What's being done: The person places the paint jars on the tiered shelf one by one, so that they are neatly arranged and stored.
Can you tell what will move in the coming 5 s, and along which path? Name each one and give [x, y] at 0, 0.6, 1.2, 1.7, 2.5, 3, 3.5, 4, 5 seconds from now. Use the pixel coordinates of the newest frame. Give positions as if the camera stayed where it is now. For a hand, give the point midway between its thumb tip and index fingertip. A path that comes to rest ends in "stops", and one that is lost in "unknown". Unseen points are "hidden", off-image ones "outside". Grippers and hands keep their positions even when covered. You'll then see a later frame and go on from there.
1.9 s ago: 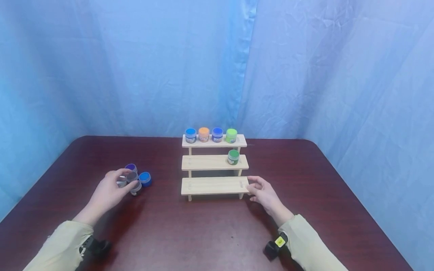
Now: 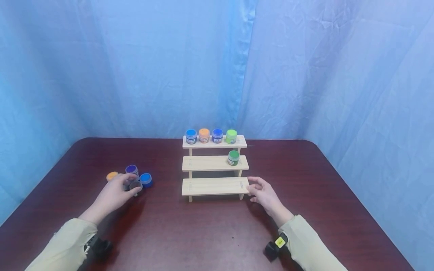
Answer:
brown paint jar: [136, 188] [136, 188] [136, 190] [137, 192] [136, 193] [137, 193] [138, 189] [142, 183] [158, 174]
left hand: [144, 183] [145, 182] [145, 187] [145, 191] [144, 193] [145, 191] [146, 187] [150, 181] [165, 173]

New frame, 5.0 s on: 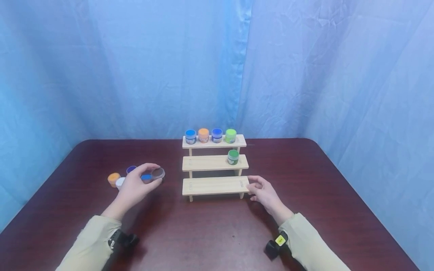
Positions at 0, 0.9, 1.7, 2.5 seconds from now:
brown paint jar: [158, 175] [176, 162] [194, 156] [209, 156]
left hand: [165, 173] [183, 160] [200, 153] [215, 154]

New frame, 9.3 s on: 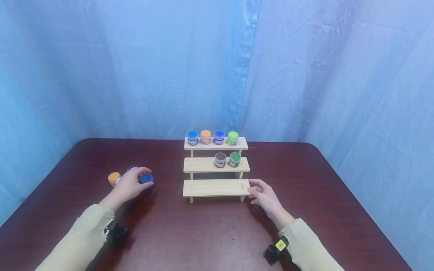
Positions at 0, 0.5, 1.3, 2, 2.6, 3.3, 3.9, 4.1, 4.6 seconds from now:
blue paint jar: [146, 181] [148, 182] [151, 185] [156, 188] [156, 188] [156, 189] [156, 186] [158, 185] [162, 182]
left hand: [157, 177] [156, 180] [159, 180] [163, 184] [163, 186] [163, 186] [163, 183] [164, 181] [168, 179]

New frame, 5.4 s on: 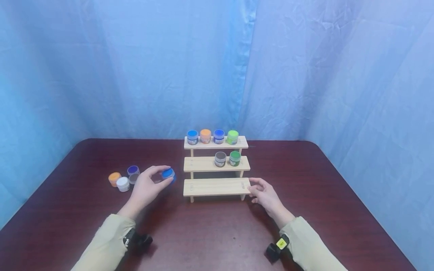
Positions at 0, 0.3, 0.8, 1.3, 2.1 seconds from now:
blue paint jar: [169, 176] [171, 174] [182, 168] [195, 163] [203, 160]
left hand: [175, 173] [177, 171] [188, 164] [201, 159] [210, 156]

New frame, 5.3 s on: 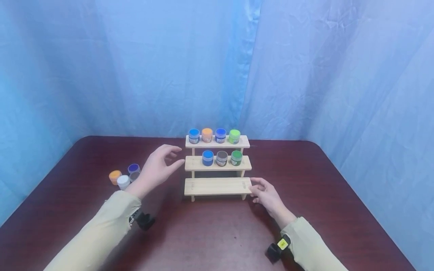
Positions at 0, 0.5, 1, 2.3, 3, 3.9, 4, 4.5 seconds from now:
left hand: [187, 155] [170, 157] [155, 164] [144, 173] [144, 173] [144, 176] stops

